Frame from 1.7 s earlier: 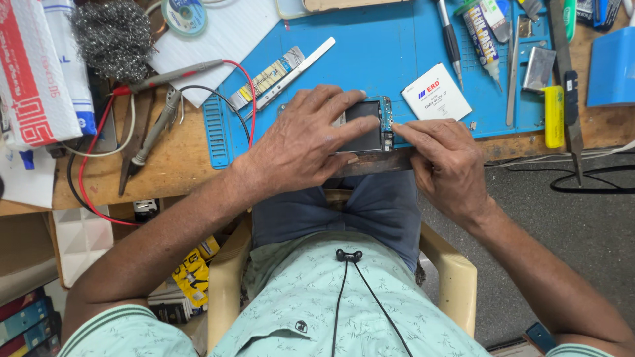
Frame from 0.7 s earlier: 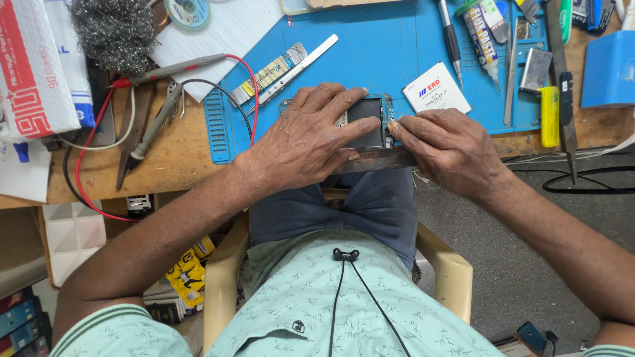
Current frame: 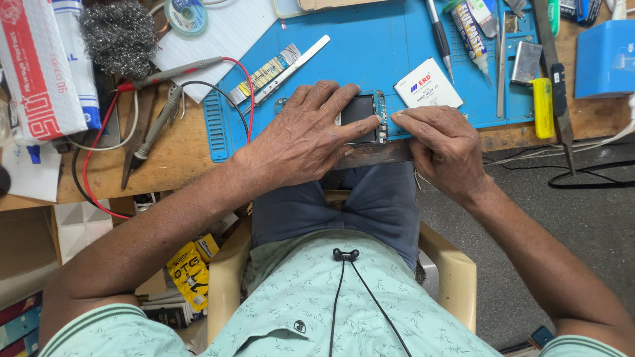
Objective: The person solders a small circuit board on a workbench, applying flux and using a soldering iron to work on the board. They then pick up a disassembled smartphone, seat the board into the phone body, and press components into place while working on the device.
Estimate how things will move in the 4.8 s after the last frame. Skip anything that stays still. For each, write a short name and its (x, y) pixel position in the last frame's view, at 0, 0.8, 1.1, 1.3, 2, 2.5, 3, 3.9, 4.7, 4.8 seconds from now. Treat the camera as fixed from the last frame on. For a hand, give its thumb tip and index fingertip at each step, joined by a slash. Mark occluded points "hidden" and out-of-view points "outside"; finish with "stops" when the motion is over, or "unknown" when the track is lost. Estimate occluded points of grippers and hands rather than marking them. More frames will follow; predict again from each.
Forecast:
disassembled smartphone body: (337, 119) (337, 119) (335, 114) (333, 109) (334, 103) (332, 100) (327, 104) (334, 104) stops
small blue circuit board: (382, 115) (381, 115) (380, 108) (378, 104) (376, 96) (377, 93) (379, 95) stops
black and silver precision screwdriver: (440, 34) (440, 34) (440, 34) (440, 34) (440, 34) (440, 34) (440, 34) (440, 34) (475, 64) (472, 59)
gold phone back cover: (349, 3) (349, 3) (349, 3) (349, 3) (349, 3) (349, 3) (349, 3) (349, 3) outside outside
left hand: (348, 151)/(378, 119) (349, 152)/(365, 98) (349, 149)/(362, 92) (352, 141)/(362, 86) (355, 132)/(373, 89) (353, 131)/(362, 68) (298, 144)/(296, 109) (304, 106)/(297, 57) outside outside
right hand: (413, 135)/(396, 117) (407, 137)/(388, 121) (410, 126)/(391, 108) (408, 125)/(389, 107) (402, 118)/(382, 100) (406, 116)/(382, 97) (374, 117)/(357, 86) (439, 45)/(450, 28) (468, 85)/(479, 57) (454, 87)/(466, 63)

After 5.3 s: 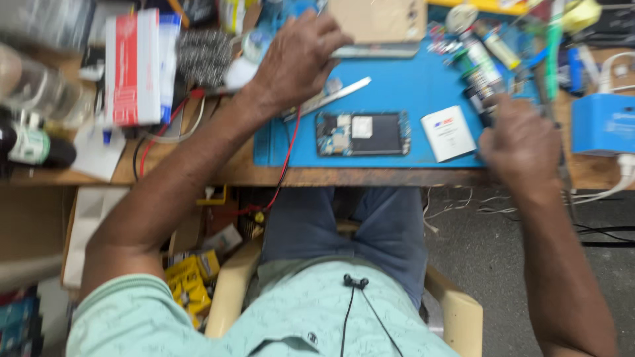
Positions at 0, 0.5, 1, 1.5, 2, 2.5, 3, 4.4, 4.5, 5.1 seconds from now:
black and silver precision screwdriver: (480, 107) (480, 55) (466, 34) (447, 30) (441, 32) (388, 97) (376, 106) (371, 109) stops
left hand: (334, 60)/(349, 44) (318, 172)/(326, 143) (317, 178)/(325, 149) (318, 180)/(325, 149) (320, 181)/(326, 150) (320, 180)/(328, 149) (322, 178)/(328, 148) (322, 178)/(326, 140) stops
right hand: (493, 132)/(496, 105) (470, 67)/(492, 50) (448, 48)/(463, 37) (429, 48)/(444, 36) (425, 52)/(438, 38) (387, 107)/(440, 61) (373, 113)/(413, 79) (369, 115)/(409, 81) stops

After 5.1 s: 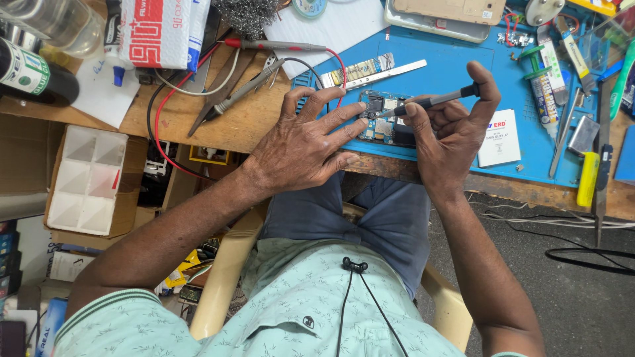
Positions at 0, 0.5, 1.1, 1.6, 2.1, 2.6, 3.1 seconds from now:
black and silver precision screwdriver: (431, 101) (436, 101) (435, 103) (437, 106) (424, 116) (431, 113) (433, 111)
left hand: (350, 161)/(360, 122) (351, 162)/(359, 117) (350, 162)/(359, 121) (348, 159)/(358, 121) (350, 154)/(358, 121) (351, 140)/(358, 118) (367, 129)/(364, 121)
right hand: (414, 106)/(471, 78) (418, 105)/(475, 79) (418, 108)/(475, 81) (414, 110)/(474, 84) (404, 119)/(453, 97) (410, 116)/(465, 95) (418, 118)/(478, 91)

